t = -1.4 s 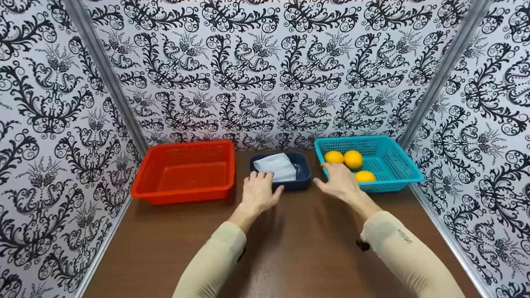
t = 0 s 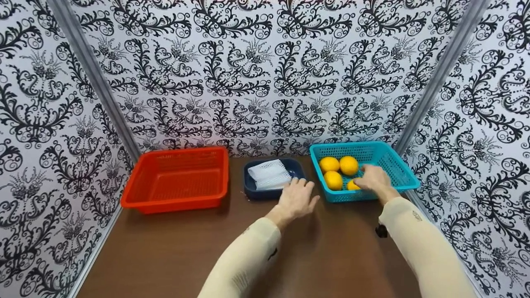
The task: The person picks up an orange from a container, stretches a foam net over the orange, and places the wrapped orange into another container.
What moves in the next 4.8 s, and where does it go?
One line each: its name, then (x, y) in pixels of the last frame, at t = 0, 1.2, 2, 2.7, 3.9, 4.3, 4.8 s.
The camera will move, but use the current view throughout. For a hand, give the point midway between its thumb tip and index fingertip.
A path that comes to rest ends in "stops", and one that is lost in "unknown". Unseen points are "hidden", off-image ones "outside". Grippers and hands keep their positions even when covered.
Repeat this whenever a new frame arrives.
orange: (355, 185) (356, 184) (355, 181) (349, 169) (288, 195) (281, 206) (280, 214)
left hand: (316, 194) (335, 195) (334, 195) (325, 187) (289, 198) (283, 209) (281, 217)
right hand: (361, 177) (357, 185) (357, 184) (346, 170) (289, 194) (282, 206) (281, 214)

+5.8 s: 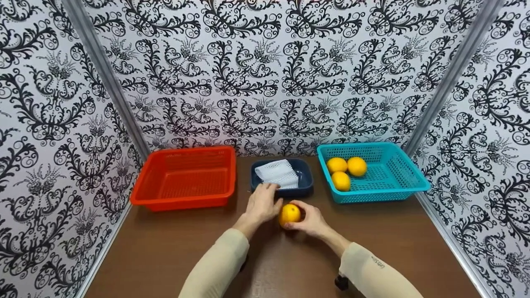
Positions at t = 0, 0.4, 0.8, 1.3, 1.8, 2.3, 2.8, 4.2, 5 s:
white foam net: (275, 171) (275, 171) (275, 171) (278, 170) (278, 171) (279, 166) (280, 169) (284, 193) (292, 209)
left hand: (282, 196) (279, 182) (275, 175) (271, 176) (268, 173) (268, 166) (270, 167) (277, 182) (292, 198)
right hand: (289, 216) (289, 216) (289, 216) (288, 217) (288, 217) (288, 217) (298, 195) (302, 191) (299, 195)

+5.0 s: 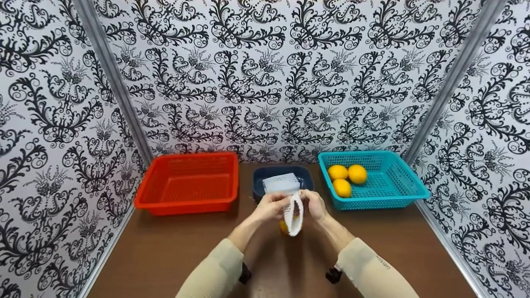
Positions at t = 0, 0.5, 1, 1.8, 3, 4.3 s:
orange: (288, 224) (288, 224) (288, 224) (292, 223) (285, 207) (288, 204)
left hand: (294, 203) (287, 200) (284, 206) (279, 215) (285, 210) (280, 201)
right hand: (301, 200) (302, 199) (301, 205) (302, 215) (300, 204) (295, 202)

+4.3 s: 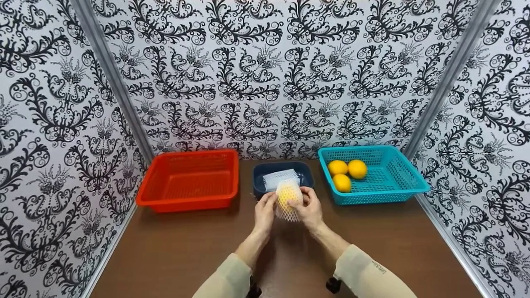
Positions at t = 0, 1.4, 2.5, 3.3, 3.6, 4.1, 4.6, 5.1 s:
orange: (288, 199) (286, 200) (239, 184) (188, 171) (185, 175) (185, 181) (185, 178) (178, 171)
white foam net: (288, 201) (286, 202) (243, 185) (193, 170) (188, 173) (188, 181) (189, 177) (179, 171)
left hand: (280, 196) (283, 198) (241, 183) (190, 174) (187, 181) (185, 186) (185, 182) (203, 179)
right hand: (295, 197) (292, 197) (260, 198) (232, 200) (226, 200) (226, 200) (227, 202) (256, 195)

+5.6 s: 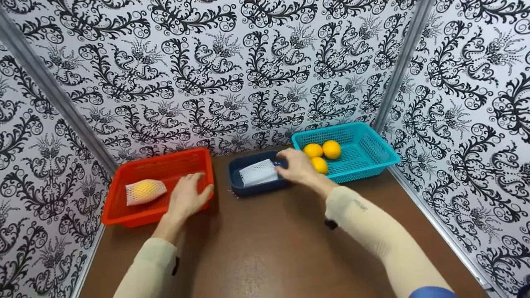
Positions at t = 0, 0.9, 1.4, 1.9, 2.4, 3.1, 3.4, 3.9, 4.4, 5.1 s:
orange: (319, 166) (317, 165) (317, 164) (316, 164) (316, 164) (316, 154) (308, 153) (287, 175) (276, 195) (277, 207)
left hand: (210, 182) (276, 185) (306, 180) (316, 181) (316, 181) (309, 181) (299, 180) (285, 184) (275, 200) (275, 211)
right hand: (278, 164) (319, 163) (319, 165) (319, 167) (318, 167) (317, 155) (310, 154) (288, 176) (277, 196) (277, 208)

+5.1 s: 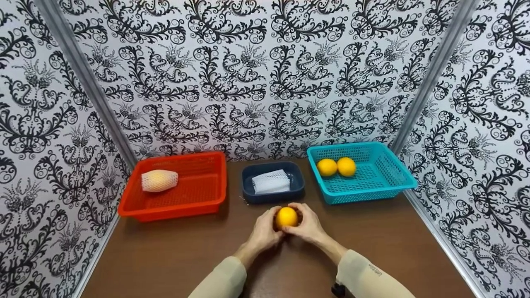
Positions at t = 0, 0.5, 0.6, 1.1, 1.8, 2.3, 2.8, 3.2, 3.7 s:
left hand: (284, 222) (275, 215) (272, 210) (270, 187) (274, 185) (269, 185) (265, 178) (264, 177) (266, 183)
right hand: (287, 219) (285, 220) (285, 221) (285, 221) (286, 221) (285, 221) (284, 220) (284, 219) (289, 196)

